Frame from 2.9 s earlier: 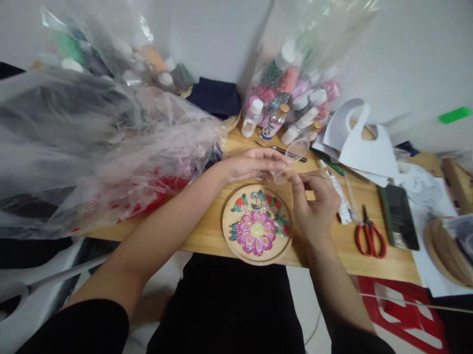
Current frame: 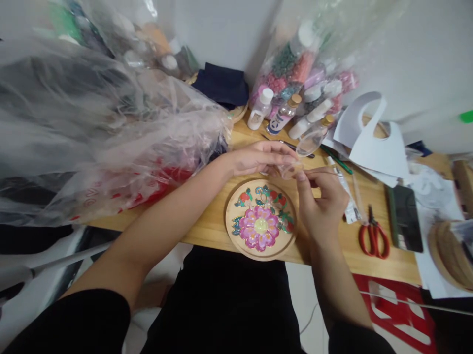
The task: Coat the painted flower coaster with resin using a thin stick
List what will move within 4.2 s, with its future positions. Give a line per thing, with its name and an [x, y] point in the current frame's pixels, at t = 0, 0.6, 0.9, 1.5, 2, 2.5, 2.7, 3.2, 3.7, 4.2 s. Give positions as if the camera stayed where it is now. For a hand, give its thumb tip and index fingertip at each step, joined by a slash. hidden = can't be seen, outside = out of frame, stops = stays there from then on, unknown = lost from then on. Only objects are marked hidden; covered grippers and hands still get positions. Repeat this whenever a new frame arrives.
thin wooden stick: [329, 174] [327, 187] [279, 226] [275, 225] [272, 224] [335, 178] [348, 172] [327, 172] [340, 170] [275, 228]
right hand: [298, 174]/[296, 185] [301, 191]/[300, 204] [254, 222]/[252, 226] [249, 222]/[248, 224] [250, 222]/[247, 225] [312, 179]/[309, 194] [312, 171]/[307, 184] [298, 171]/[295, 185] [318, 173]/[318, 191] [252, 224]/[249, 229]

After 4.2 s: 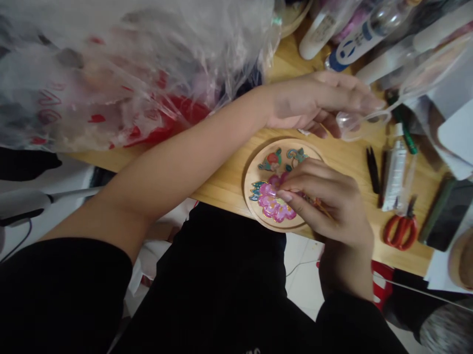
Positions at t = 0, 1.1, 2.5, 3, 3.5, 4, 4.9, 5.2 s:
thin wooden stick: [316, 204] [319, 187] outside [327, 199] [311, 198] [311, 199] [460, 135] [427, 137]
left hand: [383, 99]/[368, 110] [383, 98]/[367, 108] [394, 109]/[371, 109] [375, 103]/[370, 108] [382, 99]/[372, 109] [369, 103]/[371, 106] [392, 107]/[372, 109] [393, 109]/[370, 111]
right hand: [282, 194]/[277, 199] [289, 184]/[287, 189] [410, 133]/[386, 154] [294, 192]/[289, 199] [280, 193]/[276, 200] [279, 192]/[277, 199] [392, 133]/[370, 154] [375, 131]/[358, 149]

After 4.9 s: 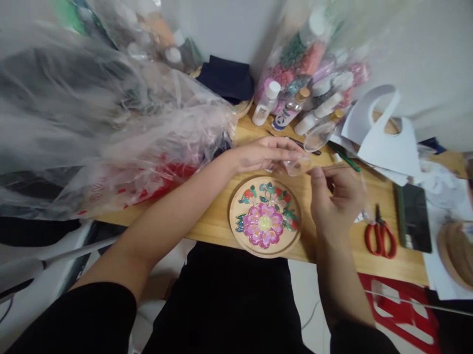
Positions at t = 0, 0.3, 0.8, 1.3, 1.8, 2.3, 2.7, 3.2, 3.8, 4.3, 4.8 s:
thin wooden stick: [347, 167] [333, 170] [374, 163] [284, 224] [278, 225] [278, 224] [278, 225] [358, 170] [333, 171] [336, 167] [319, 206]
right hand: [315, 169]/[310, 183] [305, 169]/[301, 181] [326, 174]/[322, 189] [258, 223]/[257, 227] [255, 223]/[253, 229] [255, 223]/[254, 229] [254, 223]/[253, 228] [320, 175]/[317, 189] [305, 172]/[302, 181] [313, 167]/[304, 180] [287, 205]/[288, 213]

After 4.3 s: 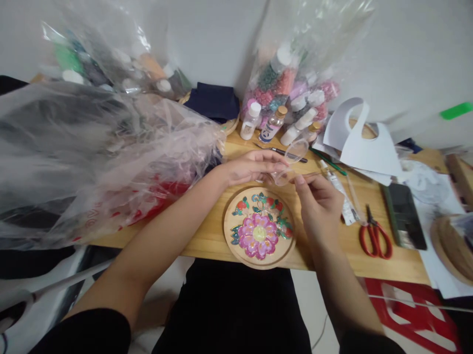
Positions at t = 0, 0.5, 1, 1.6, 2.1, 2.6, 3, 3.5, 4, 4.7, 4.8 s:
thin wooden stick: [318, 175] [303, 214] [269, 235] [265, 234] [266, 227] [334, 178] [318, 179] [330, 173] [279, 231] [268, 233] [268, 234]
right hand: [297, 176]/[291, 188] [276, 215]/[277, 223] [248, 236]/[244, 240] [244, 236]/[242, 241] [248, 232]/[248, 237] [305, 178]/[302, 192] [293, 180]/[291, 190] [304, 174]/[301, 188] [257, 231]/[256, 237] [249, 236]/[248, 242] [249, 236]/[247, 243]

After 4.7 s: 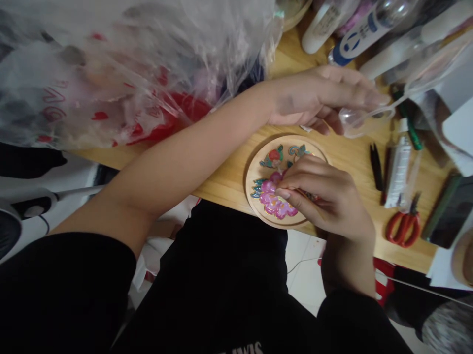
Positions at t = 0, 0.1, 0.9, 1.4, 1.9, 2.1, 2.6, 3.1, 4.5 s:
thin wooden stick: [312, 197] [311, 197] outside [429, 137] outside [438, 153] [320, 197] [319, 197] [424, 133]
left hand: [387, 95]/[372, 107] [384, 96]/[371, 105] [381, 106]/[375, 105] [397, 104]/[372, 108] [406, 100]/[374, 104] [397, 101]/[375, 105] [375, 101]/[373, 105] [377, 99]/[370, 105] [386, 106]/[374, 105]
right hand: [282, 193]/[277, 200] [281, 194]/[277, 201] [413, 130]/[389, 150] [376, 132]/[361, 148] [428, 127]/[394, 152] [365, 161]/[357, 181] [283, 191]/[282, 196] [283, 192]/[282, 199] [376, 130]/[357, 146]

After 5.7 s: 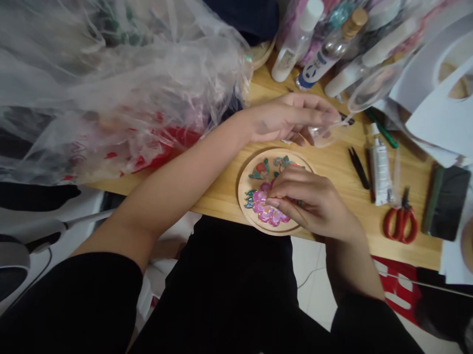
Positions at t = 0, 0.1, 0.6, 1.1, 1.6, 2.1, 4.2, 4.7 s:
small clear plastic cup with hinged lid: [324, 134] [324, 133] [327, 132] [320, 133] [321, 132] [306, 129] [265, 132] [302, 78]
thin wooden stick: [302, 204] [299, 203] [296, 201] [372, 165] [371, 143] [331, 127] hidden hidden
left hand: [337, 118]/[334, 119] [334, 118]/[337, 120] [333, 117]/[336, 123] [334, 118]/[336, 119] [326, 123]/[332, 118] [340, 119]/[326, 111] [292, 99]/[295, 101] [347, 60]/[335, 67]
right hand: [270, 202]/[267, 207] [269, 203]/[267, 207] [266, 202]/[263, 205] [324, 170]/[321, 186] [359, 124]/[343, 150] [319, 125]/[312, 136] unknown

